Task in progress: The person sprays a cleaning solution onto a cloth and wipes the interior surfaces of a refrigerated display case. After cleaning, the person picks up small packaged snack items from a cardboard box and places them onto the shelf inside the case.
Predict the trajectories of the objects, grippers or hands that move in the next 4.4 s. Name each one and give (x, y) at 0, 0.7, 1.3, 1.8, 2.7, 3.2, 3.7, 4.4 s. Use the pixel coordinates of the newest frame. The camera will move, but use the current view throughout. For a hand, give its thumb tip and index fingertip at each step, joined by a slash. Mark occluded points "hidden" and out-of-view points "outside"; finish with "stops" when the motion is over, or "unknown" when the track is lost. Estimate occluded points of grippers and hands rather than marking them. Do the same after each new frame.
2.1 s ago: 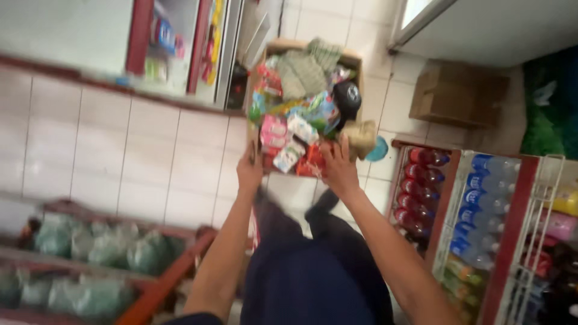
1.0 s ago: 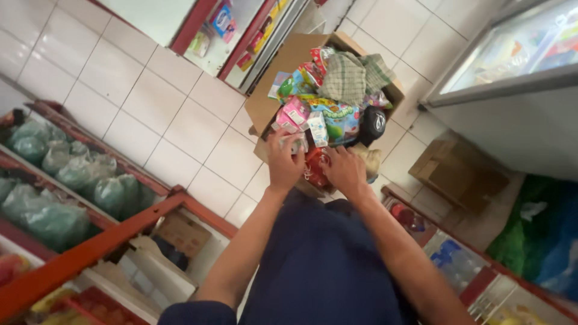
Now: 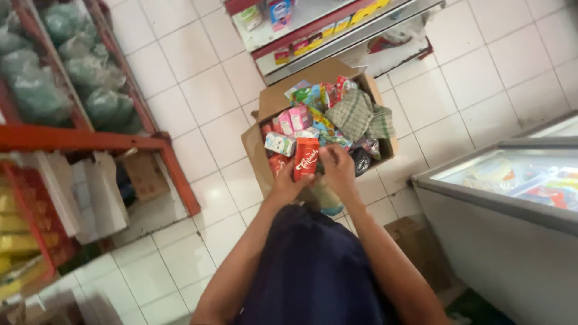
red Tehbotol tea carton: (306, 159) (320, 152) (338, 146) (322, 155) (318, 164) (315, 162) (349, 81) outside
black barcode scanner: (359, 161) (355, 162) (407, 144) (374, 156) (367, 138) (331, 130) (331, 102) (331, 102)
left hand: (312, 174)/(306, 157) (319, 162)/(320, 151) (344, 153)/(344, 148) (330, 166)/(315, 151) (304, 161)/(306, 154) (320, 158)/(308, 154) (366, 77)/(345, 71) outside
right hand: (321, 151)/(326, 152) (339, 172)/(366, 162) (397, 147)/(390, 136) (374, 171)/(375, 155) (364, 157)/(365, 148) (337, 142)/(335, 129) (385, 71)/(376, 55) outside

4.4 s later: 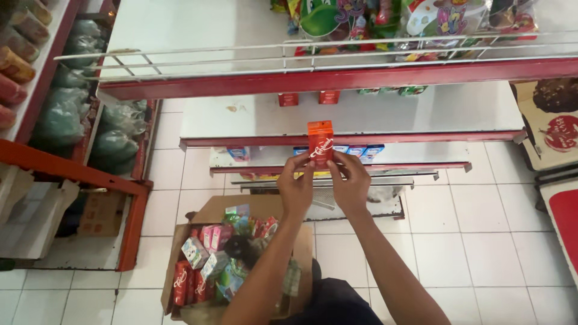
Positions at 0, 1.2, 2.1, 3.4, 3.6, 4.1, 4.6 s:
red Tehbotol tea carton: (321, 144) (327, 115) (360, 105) stops
red Tehbotol tea carton: (182, 283) (182, 283) (182, 283) (195, 259) (175, 269) (181, 288) (199, 289)
black barcode scanner: (239, 249) (239, 249) (239, 249) (241, 274) (240, 274) (223, 282) (207, 312)
left hand: (312, 162)/(309, 155) (324, 161)/(317, 132) (222, 262)/(217, 256) (201, 264)/(185, 264) (181, 274)/(167, 271) (161, 288)/(180, 270) (186, 290)/(202, 272)
right hand: (330, 162)/(334, 152) (332, 142)/(331, 133) (259, 246)/(261, 234) (246, 285)/(247, 278) (245, 286)/(242, 278) (233, 300)/(231, 283) (228, 323)/(219, 294)

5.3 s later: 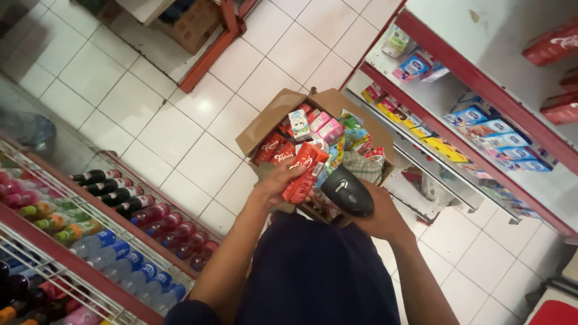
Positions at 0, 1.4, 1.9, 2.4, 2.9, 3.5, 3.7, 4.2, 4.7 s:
red Tehbotol tea carton: (304, 173) (340, 184) (341, 162) (330, 144) (458, 142) (550, 93) (555, 81) (563, 69) (552, 72)
black barcode scanner: (348, 191) (297, 172) stops
green checked cloth: (363, 168) (372, 180) (352, 185) (340, 181) (401, 182) stops
left hand: (302, 166)/(312, 162) (327, 173)/(339, 173) (323, 158)/(338, 155) (319, 133)/(319, 127) (441, 146)/(440, 123) (518, 120)/(526, 88) (520, 112)/(525, 79) (517, 111)/(539, 79) (508, 111)/(523, 80)
right hand: (340, 211)/(343, 186) (377, 187)/(381, 181) (353, 195)/(359, 167) (345, 179)/(348, 168) (431, 163)/(440, 156) (513, 116)/(518, 119) (523, 105)/(526, 108) (526, 97)/(531, 98) (504, 108)/(524, 95)

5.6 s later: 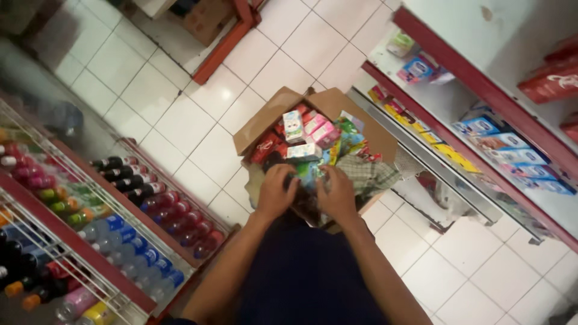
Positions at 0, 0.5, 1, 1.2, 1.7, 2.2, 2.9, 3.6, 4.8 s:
red Tehbotol tea carton: (280, 152) (280, 152) (280, 152) (280, 149) (257, 145) (279, 175) (270, 171) (282, 185) (314, 176)
black barcode scanner: (274, 162) (292, 178) (309, 174) (318, 173) (325, 176) (323, 195) (331, 174) (312, 202) hidden
green checked cloth: (366, 176) (366, 176) (366, 176) (366, 176) (366, 176) (366, 176) (366, 176) (369, 171) (344, 169)
left hand: (297, 179)/(294, 170) (285, 157)/(280, 152) (284, 155)/(281, 148) (293, 165)/(283, 144) (272, 148)/(257, 134) (282, 152)/(290, 151) (285, 168)/(274, 148) (278, 169)/(288, 170) (312, 163)/(318, 154)
right hand: (318, 179)/(322, 165) (286, 192)/(294, 173) (306, 191)/(318, 178) (313, 192)/(323, 174) (308, 191)/(316, 180) (317, 218)/(322, 198) (318, 191)/(328, 180) (330, 179)/(343, 168) (342, 185)/(355, 158)

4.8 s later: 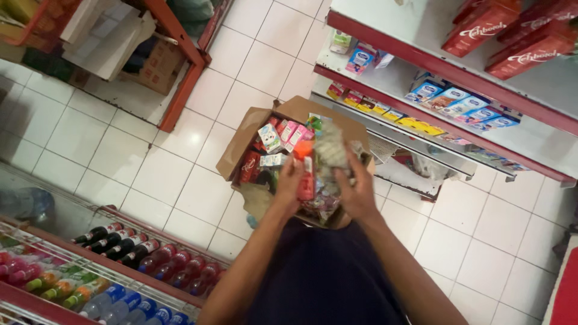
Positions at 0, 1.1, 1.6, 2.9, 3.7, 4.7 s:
red Tehbotol tea carton: (305, 170) (272, 148) (312, 144) (531, 62) (523, 49) (529, 60)
green checked cloth: (331, 155) (294, 156) (305, 195) stops
left hand: (301, 160)/(304, 151) (271, 142)/(280, 137) (304, 140)/(311, 142) (505, 97)/(523, 63) (477, 102)/(502, 57) (442, 90)/(459, 55)
right hand: (333, 172)/(340, 144) (301, 175)/(309, 154) (325, 166)/(326, 154) (515, 79)/(527, 73) (498, 93)/(509, 73) (457, 86)/(469, 64)

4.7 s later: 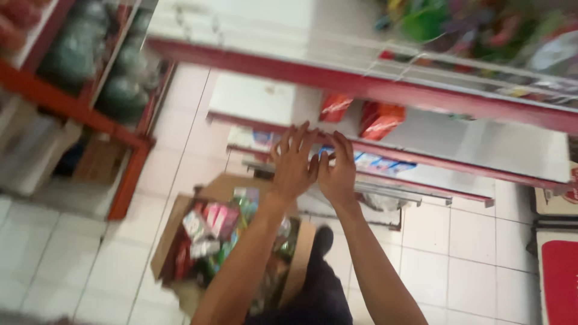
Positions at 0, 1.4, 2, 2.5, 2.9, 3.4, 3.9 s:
red Tehbotol tea carton: (182, 259) (199, 227) (198, 232) (180, 240) (202, 260) (223, 261) (215, 252)
green checked cloth: (197, 297) (197, 297) (197, 297) (197, 297) (210, 281) (166, 270) (193, 258)
left hand: (315, 158)/(315, 129) (199, 243)/(195, 226) (202, 238)/(199, 229) (171, 252)/(150, 241) (170, 257)/(182, 248) (197, 247)/(207, 241) (184, 246)/(207, 235)
right hand: (326, 152)/(330, 133) (213, 266)/(208, 238) (217, 258)/(208, 245) (221, 256)/(211, 239) (240, 276)/(239, 260) (201, 279)/(205, 256) (213, 272)/(216, 250)

